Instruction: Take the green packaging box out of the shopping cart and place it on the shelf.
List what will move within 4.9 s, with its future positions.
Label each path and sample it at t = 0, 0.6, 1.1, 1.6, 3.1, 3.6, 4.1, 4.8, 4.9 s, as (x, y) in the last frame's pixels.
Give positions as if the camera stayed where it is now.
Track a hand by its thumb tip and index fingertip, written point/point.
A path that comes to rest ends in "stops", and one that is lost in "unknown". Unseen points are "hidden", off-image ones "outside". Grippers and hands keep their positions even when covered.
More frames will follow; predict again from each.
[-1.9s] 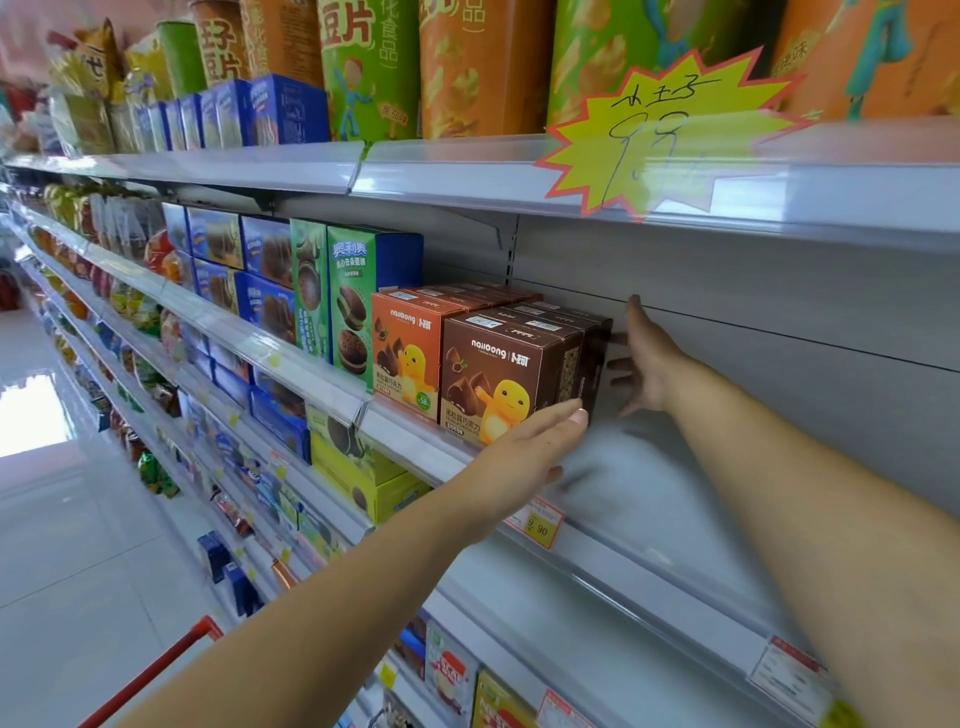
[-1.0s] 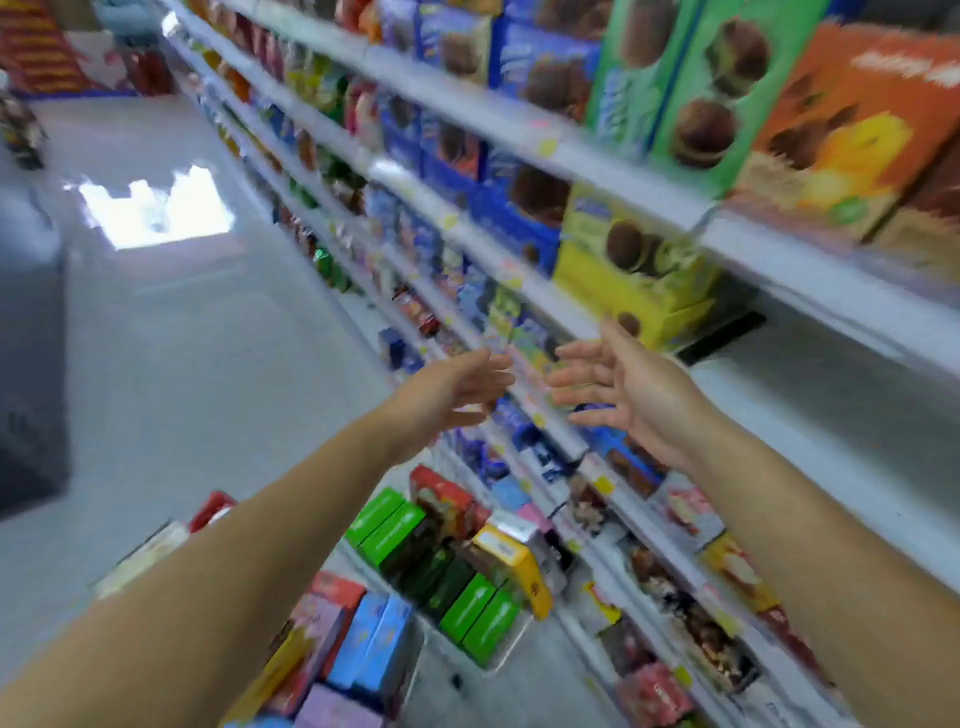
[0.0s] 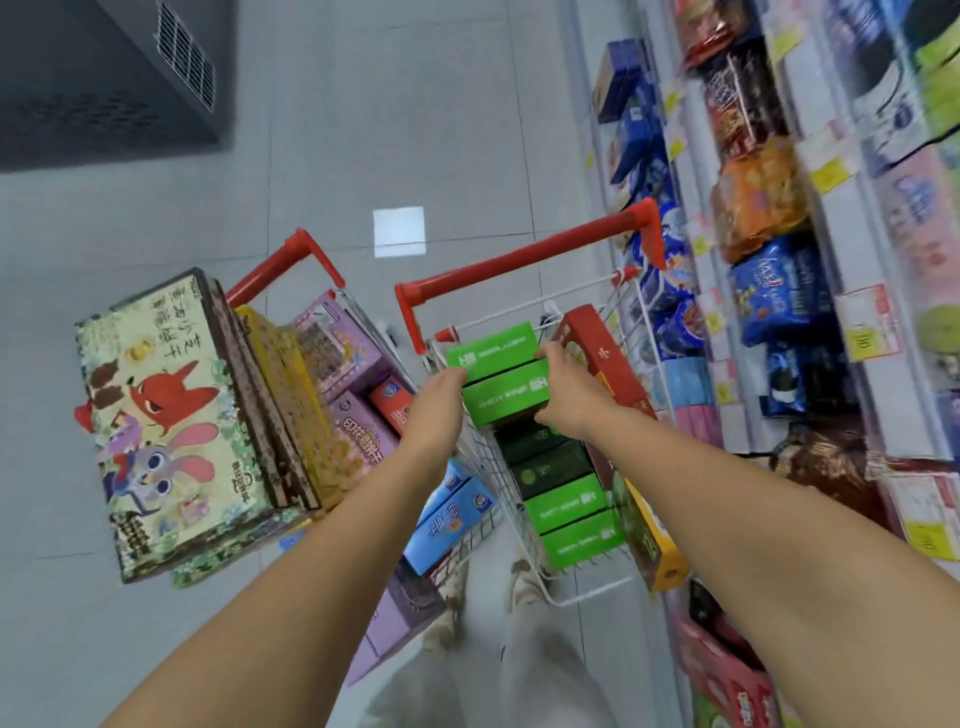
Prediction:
green and brown truffle chocolate box: (507, 395) (526, 406) (462, 378) (447, 365) hidden hidden hidden hidden hidden
green and brown truffle chocolate box: (492, 353) (492, 353) (530, 345) (531, 352) hidden hidden hidden hidden hidden
left hand: (460, 372)/(467, 371) (521, 426)/(494, 376) (466, 376)/(444, 385) (456, 361)/(438, 375) unknown
right hand: (541, 416)/(540, 359) (571, 372)/(560, 350) (548, 374)/(521, 324) (542, 372)/(553, 328) unknown

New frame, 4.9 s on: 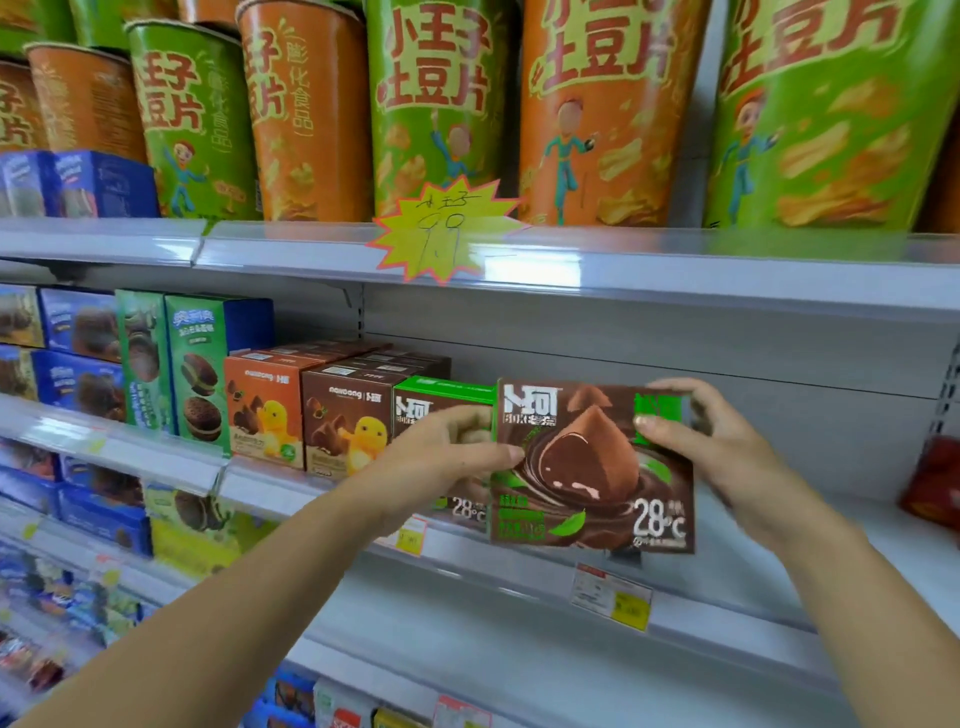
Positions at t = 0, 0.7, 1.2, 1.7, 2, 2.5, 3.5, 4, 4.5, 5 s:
green and brown truffle chocolate box: (593, 467) (570, 405) (554, 394) (503, 394) (483, 383) stops
green and brown truffle chocolate box: (444, 435) (468, 436) (468, 438) (452, 446) (438, 446) stops
left hand: (516, 456)/(523, 433) (443, 403)/(456, 374) (447, 401)/(462, 368) (442, 422)/(449, 372) (423, 408)/(419, 350) (160, 581)/(173, 541) outside outside outside outside
right hand: (633, 418)/(640, 389) (566, 414)/(595, 394) (560, 405)/(591, 367) (512, 406)/(489, 418) (532, 362)/(510, 385) (301, 474)/(283, 471) outside outside outside outside

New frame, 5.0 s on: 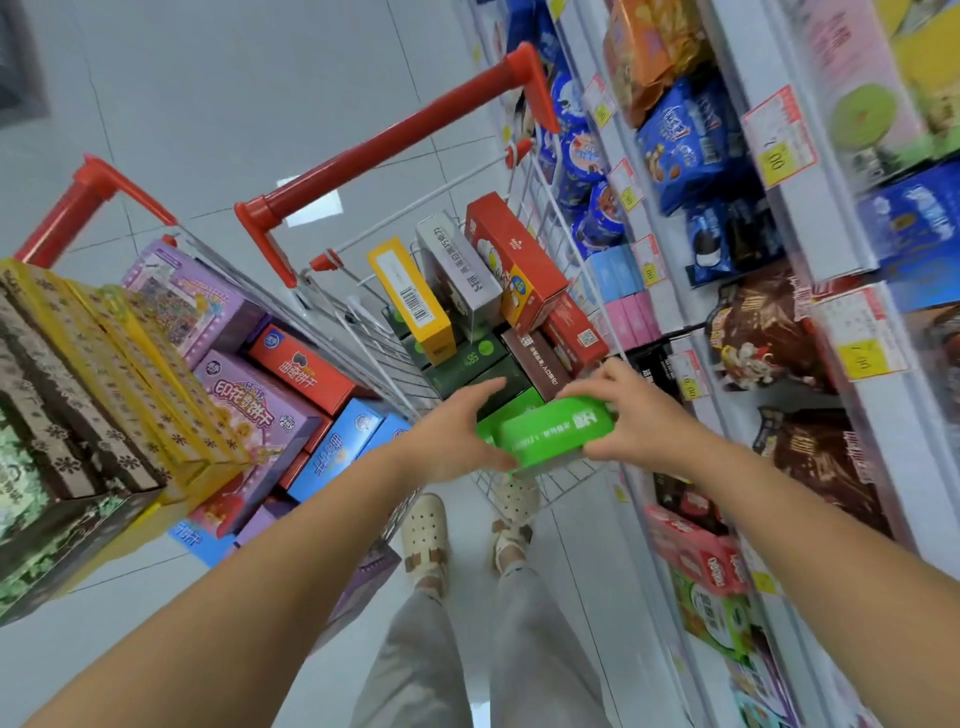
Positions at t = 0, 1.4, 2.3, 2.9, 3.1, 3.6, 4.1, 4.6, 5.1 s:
green and brown truffle chocolate box: (555, 429) (437, 336) hidden hidden hidden hidden hidden hidden hidden
green and brown truffle chocolate box: (507, 416) (651, 424) hidden hidden hidden hidden hidden hidden hidden
left hand: (518, 464)/(511, 385) (393, 280)/(354, 237) unknown
right hand: (578, 449)/(553, 394) (683, 453)/(732, 409) unknown

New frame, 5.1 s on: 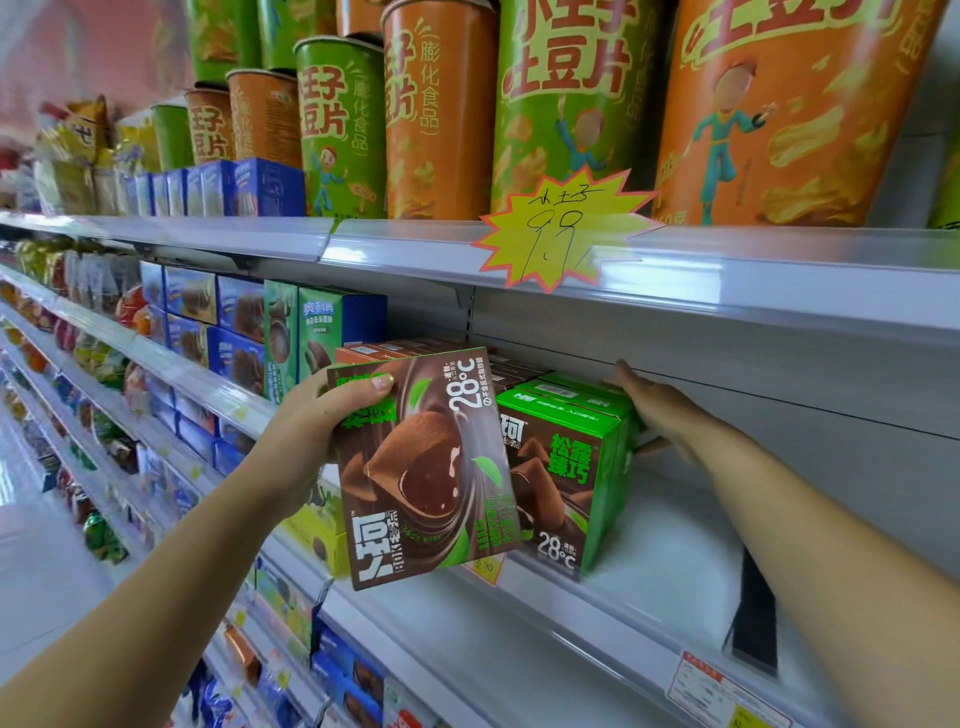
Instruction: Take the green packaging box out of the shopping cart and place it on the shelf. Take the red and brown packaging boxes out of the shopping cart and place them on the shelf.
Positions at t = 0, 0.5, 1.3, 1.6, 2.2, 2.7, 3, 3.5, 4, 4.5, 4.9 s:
green and brown truffle chocolate box: (425, 465) (584, 501) (714, 423) (646, 436) (621, 404) hidden hidden hidden hidden hidden hidden
left hand: (397, 397)/(407, 383) (547, 398)/(539, 392) (627, 462)/(644, 389) (616, 462)/(635, 394) (602, 442)/(608, 377) (190, 607)/(225, 573) outside/(43, 726) outside outside outside outside
right hand: (621, 360)/(604, 383) (654, 389)/(627, 370) (717, 410)/(763, 382) (650, 385)/(650, 393) (678, 371)/(670, 389) (305, 550)/(285, 549) (162, 720)/(159, 716) outside outside outside (101, 706)/outside

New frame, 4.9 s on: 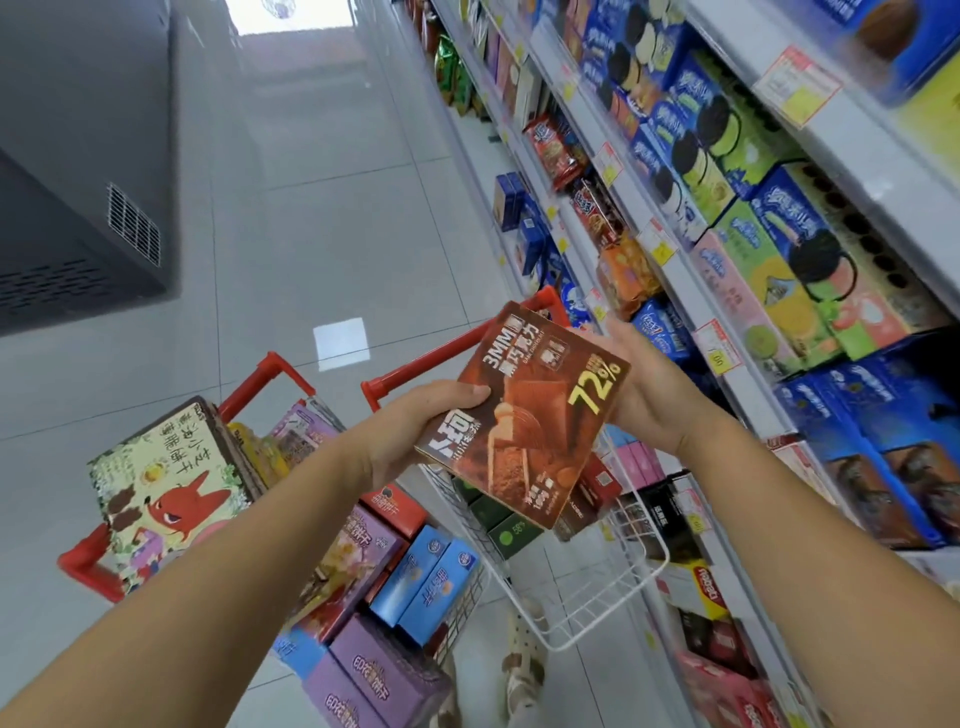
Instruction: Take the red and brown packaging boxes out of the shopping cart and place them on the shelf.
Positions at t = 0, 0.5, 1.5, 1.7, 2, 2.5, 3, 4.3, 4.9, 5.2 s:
brown and yellow 72% chocolate box: (525, 413) (433, 376) (445, 361) (469, 364) (499, 445) (517, 474) (486, 449) (486, 449) (486, 449) hidden
white and brown chocolate box: hidden hidden hidden hidden (435, 421) (464, 464) (458, 473) (458, 473) (458, 473) hidden
red Ultraman chocolate box: (543, 414) (540, 415) (581, 394) (622, 376) (643, 412) (628, 447) (557, 455) (523, 433) (824, 338) hidden
red Ultraman chocolate box: (598, 479) (598, 479) (598, 479) (598, 479) (598, 479) (598, 479) hidden (681, 449) hidden hidden
left hand: (491, 400)/(499, 410) (411, 371)/(418, 390) (413, 355)/(419, 372) (446, 358)/(438, 375) (490, 432)/(464, 447) (511, 461)/(494, 474) (537, 435)/(524, 443) (514, 441)/(497, 424) outside unknown
right hand: (585, 330)/(556, 345) (542, 442)/(563, 421) (615, 419)/(606, 418) (649, 421)/(645, 405) (668, 436)/(668, 425) (652, 463)/(649, 458) (591, 464)/(580, 459) (766, 456)/(769, 434) unknown

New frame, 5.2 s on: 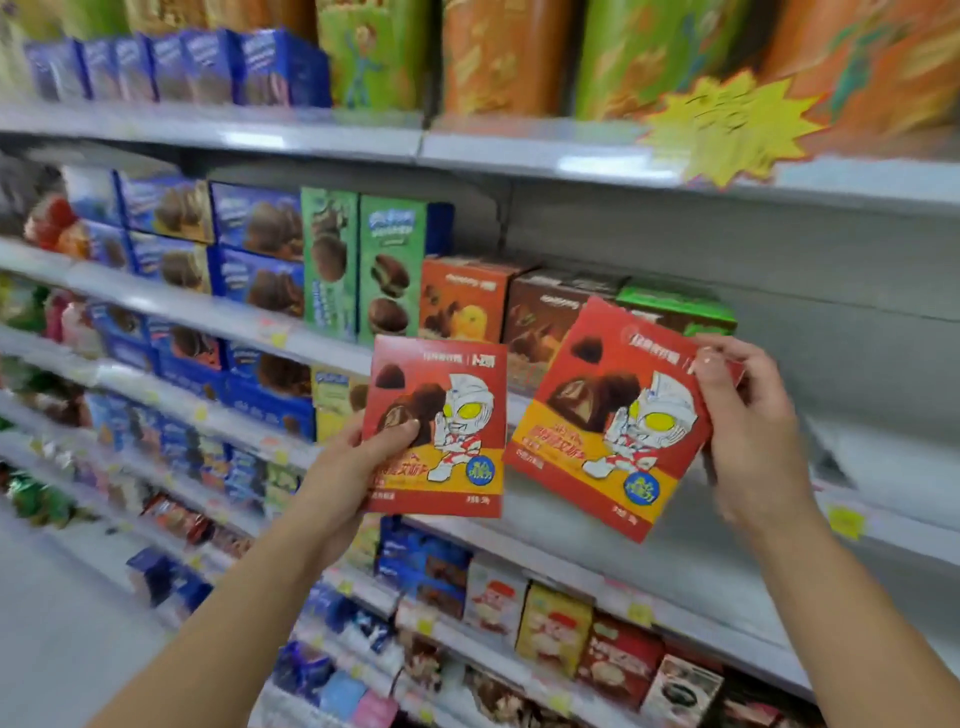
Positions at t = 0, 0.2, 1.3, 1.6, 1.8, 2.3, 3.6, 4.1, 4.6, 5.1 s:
red Ultraman chocolate box: (435, 428) (539, 391) (658, 340) (654, 337) (654, 335) (715, 321) (802, 315) (809, 325) hidden hidden
red Ultraman chocolate box: (622, 416) (816, 370) (844, 362) (822, 378) (818, 383) (836, 387) (807, 389) (810, 390) hidden hidden
left hand: (425, 442)/(421, 425) (531, 397)/(518, 387) (652, 340)/(626, 326) (648, 338)/(622, 325) (645, 335)/(622, 323) (710, 323)/(684, 305) (783, 331)/(792, 300) (780, 330)/(783, 299) (398, 495)/(402, 479) outside
right hand: (704, 352)/(700, 346) (904, 302)/(903, 299) (878, 307)/(875, 305) (830, 340)/(847, 322) (814, 359)/(844, 324) (900, 301)/(902, 265) (846, 298)/(830, 305) (872, 299)/(820, 315) (555, 456)/(530, 461) (280, 719)/(279, 717)

